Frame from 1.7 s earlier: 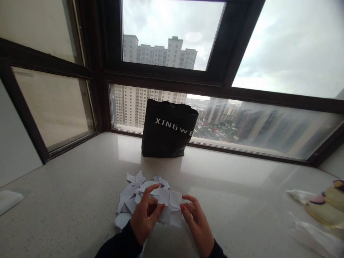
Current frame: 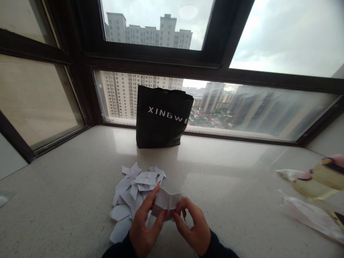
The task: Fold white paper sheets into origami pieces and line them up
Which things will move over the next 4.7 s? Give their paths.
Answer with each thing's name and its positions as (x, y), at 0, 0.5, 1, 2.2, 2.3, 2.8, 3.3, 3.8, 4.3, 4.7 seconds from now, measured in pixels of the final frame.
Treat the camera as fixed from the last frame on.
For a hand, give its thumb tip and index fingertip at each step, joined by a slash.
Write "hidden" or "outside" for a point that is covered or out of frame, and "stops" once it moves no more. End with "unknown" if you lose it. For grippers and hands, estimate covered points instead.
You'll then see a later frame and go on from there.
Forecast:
hexagonal white origami piece: (167, 204) (165, 207) (167, 208) (167, 200) (168, 200) (175, 199) (179, 202) (172, 213) (163, 230) (167, 203)
left hand: (163, 211)/(158, 187) (161, 206)/(160, 195) (165, 212)/(162, 198) (156, 203)/(161, 194) (156, 203)/(160, 194) (162, 210)/(159, 187) (168, 207)/(171, 209) (163, 211)/(166, 203) (158, 214)/(158, 214) (151, 190)/(155, 183)
right hand: (175, 215)/(178, 219) (169, 219)/(175, 208) (176, 205)/(176, 203) (174, 207)/(179, 194) (173, 208)/(178, 195) (179, 202)/(177, 193) (183, 203)/(179, 204) (182, 211)/(173, 205) (174, 230)/(172, 226) (171, 208)/(171, 213)

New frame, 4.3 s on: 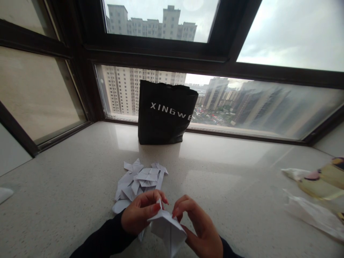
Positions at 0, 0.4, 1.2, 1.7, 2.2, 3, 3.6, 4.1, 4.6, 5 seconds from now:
hexagonal white origami piece: (168, 229) (170, 200) (167, 216) stops
long flat white origami boat: hidden hidden (158, 189) (156, 194) (159, 184) (156, 183) (167, 179) (178, 174) stops
white paper airplane: hidden hidden (135, 227) (135, 227) (138, 208) (137, 216) (154, 224) (145, 248) (148, 252) (148, 252)
left hand: (161, 210)/(160, 210) (153, 186)/(157, 179) (139, 174)/(144, 173) (154, 198)/(150, 193) (152, 174)/(144, 178) (156, 173)/(150, 177) (161, 185)/(162, 175) (141, 240)/(149, 222) (141, 207)/(148, 192) (127, 173)/(130, 168)
right hand: (176, 226)/(174, 222) (173, 205)/(173, 209) (176, 184)/(172, 176) (164, 187)/(167, 181) (172, 165)/(175, 159) (162, 175)/(161, 171) (170, 172)/(168, 171) (179, 169)/(176, 167) stops

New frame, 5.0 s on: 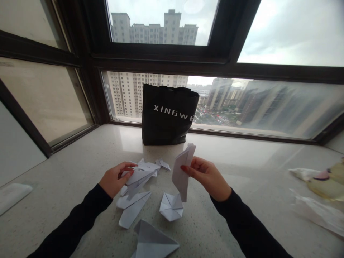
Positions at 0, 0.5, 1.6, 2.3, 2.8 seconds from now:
long flat white origami boat: (183, 171) (182, 171) (181, 174) (180, 177) (181, 182)
long flat white origami boat: hidden hidden (131, 179) (136, 163) (152, 156)
white paper airplane: (139, 177) (133, 186) (117, 209) stops
left hand: (132, 172)/(135, 167) (136, 182)/(141, 177) (138, 170)/(135, 164) (126, 164)/(124, 168) (148, 158)/(146, 148)
right hand: (183, 168)/(180, 163) (182, 168)/(180, 165) (182, 170)/(177, 165) (180, 173)/(179, 173) (179, 173)/(182, 177)

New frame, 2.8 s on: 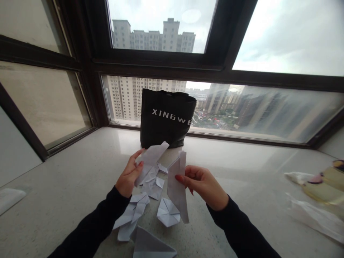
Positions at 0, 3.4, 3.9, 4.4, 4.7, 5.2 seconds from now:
long flat white origami boat: (178, 186) (195, 164) stops
white paper airplane: (151, 245) (151, 245) (151, 245) (149, 244) (171, 209) (184, 198)
white paper airplane: (125, 217) (125, 217) (125, 217) (120, 211) (114, 204) (159, 212)
right hand: (177, 177)/(180, 181) (204, 158)/(204, 154) (180, 195)/(179, 185) (160, 257)/(164, 241) (184, 214)/(186, 222) (193, 207)/(188, 203)

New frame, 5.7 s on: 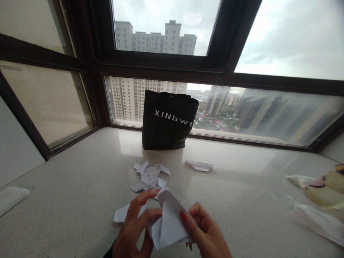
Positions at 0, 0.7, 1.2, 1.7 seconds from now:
white paper airplane: (173, 221) (172, 219) (182, 221) (193, 222)
narrow white paper airplane: (126, 214) (126, 214) (126, 214) (135, 209)
left hand: (154, 222)/(162, 209) (166, 228)/(155, 193) (155, 235)/(159, 211) (136, 211)/(131, 211)

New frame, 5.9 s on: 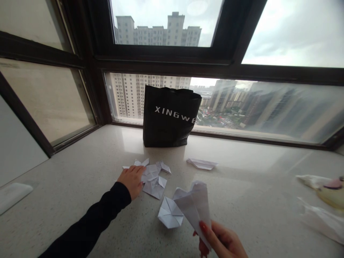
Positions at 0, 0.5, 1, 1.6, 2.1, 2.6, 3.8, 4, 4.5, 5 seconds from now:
white paper airplane: hidden hidden (201, 182) (201, 174) stops
small winged white origami piece: (129, 171) (122, 176) (122, 176) (122, 176) (122, 176) (122, 176) (165, 193) (167, 191) (198, 192) (197, 201)
small pointed white origami piece: (164, 167) (164, 167) (164, 167) (164, 167) (164, 167) (163, 166) (189, 215) (203, 218) (228, 230) (235, 234)
square white origami piece: (155, 187) (155, 187) (155, 187) (155, 187) (158, 189) (159, 208) hidden hidden hidden hidden
left hand: (140, 182)/(145, 170) (139, 181)/(145, 177) (138, 185)/(146, 179) (139, 188)/(147, 185) (146, 198)/(156, 186) (150, 194)/(156, 188) (169, 209)/(171, 199) (167, 201)/(171, 198) (191, 198)/(191, 197) (187, 207)/(190, 196)

